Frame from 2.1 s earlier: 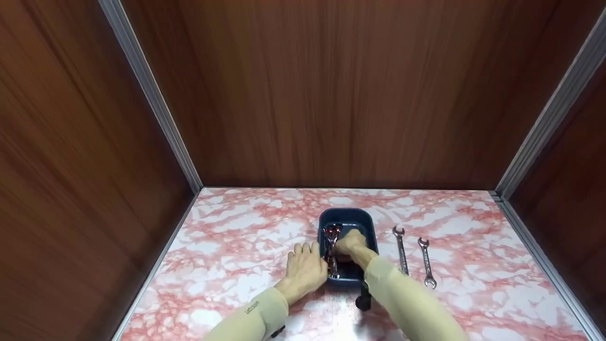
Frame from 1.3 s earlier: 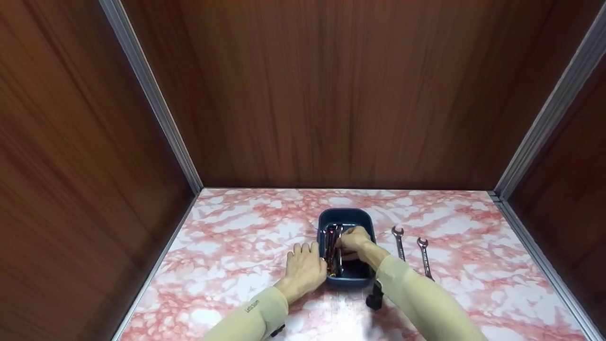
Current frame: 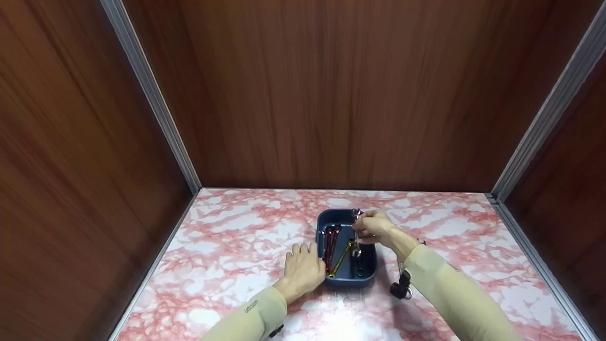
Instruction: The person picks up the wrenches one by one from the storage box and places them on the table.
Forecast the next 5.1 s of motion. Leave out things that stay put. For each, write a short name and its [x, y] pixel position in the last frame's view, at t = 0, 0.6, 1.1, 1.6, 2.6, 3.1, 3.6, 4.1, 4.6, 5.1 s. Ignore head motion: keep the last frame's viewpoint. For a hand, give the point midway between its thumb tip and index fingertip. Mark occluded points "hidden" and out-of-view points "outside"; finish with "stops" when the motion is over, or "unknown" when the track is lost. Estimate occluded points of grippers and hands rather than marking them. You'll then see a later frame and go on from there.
medium silver open-end wrench: [357, 233] [370, 232] [384, 233] [399, 240] [431, 252] [438, 260] [443, 264] stops
right hand: [359, 223] [373, 222] [387, 222] [399, 229] [431, 241] [440, 246] [444, 251] [448, 256] [450, 257] [444, 244]

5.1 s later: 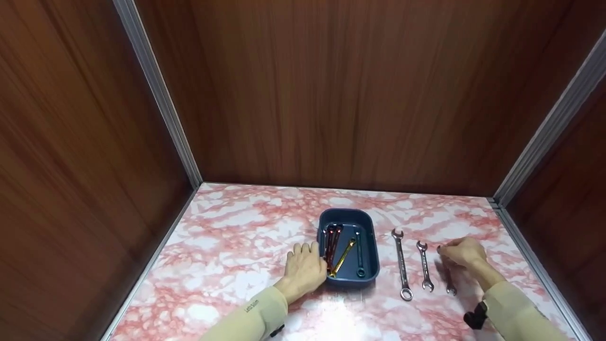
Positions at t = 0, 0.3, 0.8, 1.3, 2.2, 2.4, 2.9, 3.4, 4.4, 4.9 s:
right hand: [446, 248] [435, 237] [418, 226] [395, 215] [345, 223] [339, 226] [330, 228] [330, 229] [324, 232] [323, 233]

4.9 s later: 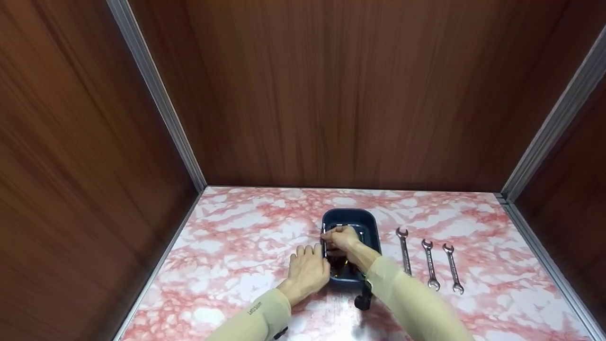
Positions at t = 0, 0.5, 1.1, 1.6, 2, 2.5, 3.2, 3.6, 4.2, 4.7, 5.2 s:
small silver open-end wrench: [325, 245] [331, 242] [354, 229] [377, 220] [402, 224] [422, 230] [451, 252] [460, 260] [465, 266] [469, 272] [468, 272]
right hand: [327, 234] [333, 231] [354, 219] [380, 209] [402, 215] [423, 220] [450, 240] [458, 248] unknown

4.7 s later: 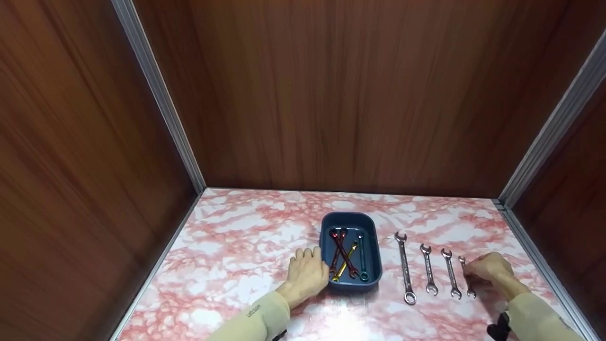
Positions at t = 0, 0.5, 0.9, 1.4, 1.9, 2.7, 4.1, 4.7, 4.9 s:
left hand: [326, 257] [325, 257] [325, 257] [325, 258] [325, 257] [325, 257] [324, 257] [330, 244] [334, 240]

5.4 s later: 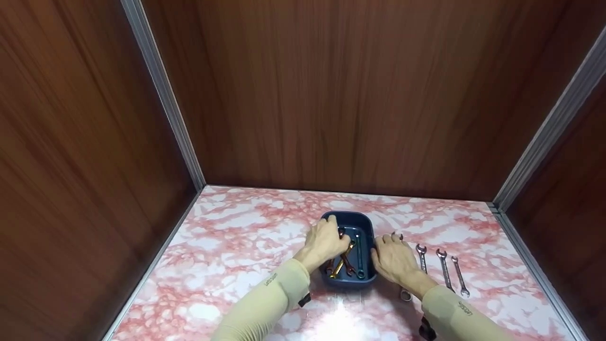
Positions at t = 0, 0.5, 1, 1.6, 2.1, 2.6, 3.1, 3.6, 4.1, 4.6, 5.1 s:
red combination wrench: [342, 254] [342, 254] [342, 254] [344, 254] [344, 254] [344, 253] [345, 241] [346, 237] [337, 231] [327, 226] [314, 229]
left hand: [344, 227] [351, 235] [350, 241] [351, 239] [349, 239] [351, 240] [348, 235] [350, 232] [343, 227] [333, 223] [321, 225]

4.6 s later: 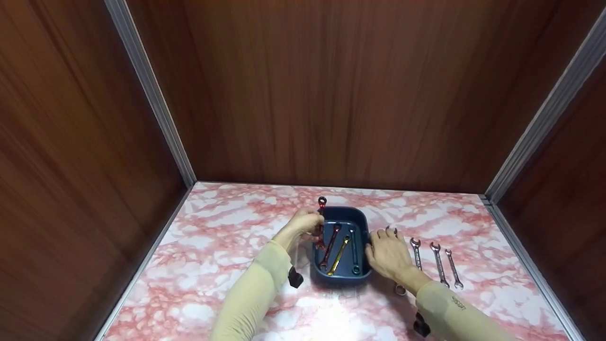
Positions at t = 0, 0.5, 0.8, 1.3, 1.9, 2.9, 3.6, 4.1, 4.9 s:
red combination wrench: [321, 223] [308, 225] [300, 230] [295, 239] [288, 246] [287, 249] [286, 250] stops
left hand: [327, 219] [315, 221] [307, 224] [301, 234] [294, 240] [291, 242] [291, 238] [301, 237] [314, 231]

